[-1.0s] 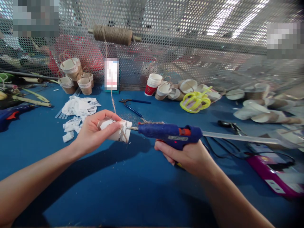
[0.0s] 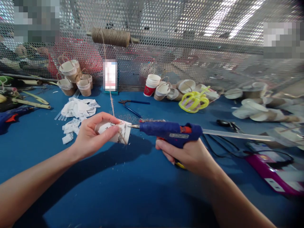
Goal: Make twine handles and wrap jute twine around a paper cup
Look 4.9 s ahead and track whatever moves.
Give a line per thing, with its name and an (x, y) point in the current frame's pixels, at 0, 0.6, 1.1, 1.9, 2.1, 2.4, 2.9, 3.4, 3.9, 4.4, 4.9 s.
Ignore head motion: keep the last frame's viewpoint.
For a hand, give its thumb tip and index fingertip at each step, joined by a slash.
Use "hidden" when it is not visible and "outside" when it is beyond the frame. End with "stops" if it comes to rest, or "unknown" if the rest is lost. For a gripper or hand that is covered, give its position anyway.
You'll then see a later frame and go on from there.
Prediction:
blue hot glue gun: (174, 133) (173, 136) (175, 132) (172, 136) (172, 132) (173, 131) (174, 131) (174, 131) (173, 133) (172, 136) (170, 138)

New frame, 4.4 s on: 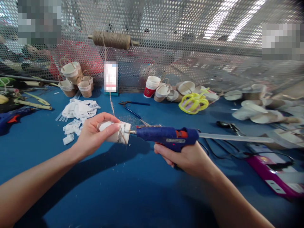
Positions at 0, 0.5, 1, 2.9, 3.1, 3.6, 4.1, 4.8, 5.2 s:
white printed paper cup: (116, 132) (116, 132) (116, 131) (122, 156) (125, 165) (125, 158) (122, 152) (124, 153) (124, 154)
blue hot glue gun: (171, 137) (170, 139) (170, 139) (158, 117) stops
jute twine strand: (111, 102) (111, 102) (110, 102) (117, 110) (120, 111) (135, 102) (133, 107) (128, 110) (128, 110)
left hand: (119, 125)/(118, 124) (119, 122)/(117, 123) (119, 122)/(117, 122) (128, 151)/(127, 150) (130, 161)/(129, 160) (131, 156)/(130, 144) (128, 147)/(125, 137) (129, 149)/(127, 141) (129, 150)/(127, 143)

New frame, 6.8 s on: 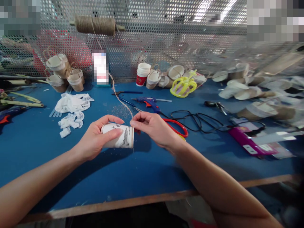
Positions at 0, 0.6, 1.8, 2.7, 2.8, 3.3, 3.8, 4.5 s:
white printed paper cup: (119, 136) (114, 127) (117, 121) (118, 132) (119, 135) (121, 142) (121, 136) (124, 141)
jute twine strand: (118, 98) (114, 99) (116, 99) (116, 101) (117, 103) (119, 98) (117, 103) (115, 88)
left hand: (123, 129)/(121, 124) (112, 117)/(114, 113) (119, 124)/(115, 111) (120, 136)/(120, 125) (121, 138)/(121, 126) (122, 144)/(124, 128) (121, 132)/(122, 113) (124, 139)/(129, 127)
right hand: (129, 122)/(132, 124) (131, 121)/(131, 125) (130, 120)/(129, 125) (134, 115)/(128, 121) (132, 117)/(125, 123) (132, 111)/(121, 127) (129, 115)/(119, 128) (113, 73)/(115, 86)

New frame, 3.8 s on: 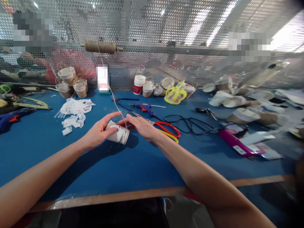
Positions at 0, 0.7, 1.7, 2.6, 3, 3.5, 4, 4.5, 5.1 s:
white printed paper cup: (118, 133) (121, 137) (122, 140) (118, 138) (118, 139) (114, 137) (109, 132) (107, 130) (107, 129)
blue hot glue gun: (146, 108) (146, 108) (146, 108) (146, 108) (146, 108) (146, 107) (141, 110) (143, 119) (146, 127)
jute twine strand: (116, 104) (115, 92) hidden (104, 105) (104, 104) (102, 101) stops
left hand: (119, 128)/(120, 113) (121, 135)/(126, 126) (116, 137)/(124, 126) (120, 142)/(122, 127) (120, 138)/(122, 131) (114, 127)/(118, 127) (110, 122)/(113, 123) (108, 120)/(110, 121) (106, 119)/(109, 121)
right hand: (126, 114)/(117, 125) (113, 80)/(115, 91) unknown

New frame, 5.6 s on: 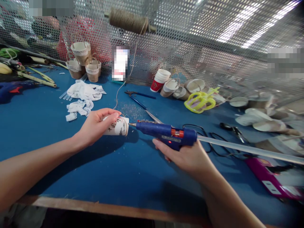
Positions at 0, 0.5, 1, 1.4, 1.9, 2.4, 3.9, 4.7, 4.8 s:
blue hot glue gun: (170, 135) (170, 135) (171, 131) (172, 130) (172, 132) (172, 133) (177, 130) (176, 127) (176, 127)
left hand: (120, 114)/(121, 116) (120, 115)/(122, 117) (120, 114)/(122, 116) (121, 116)/(124, 118) (120, 114)/(123, 116) (120, 114)/(123, 116) (122, 119)/(124, 118) (122, 123)/(124, 121) (122, 123)/(124, 120)

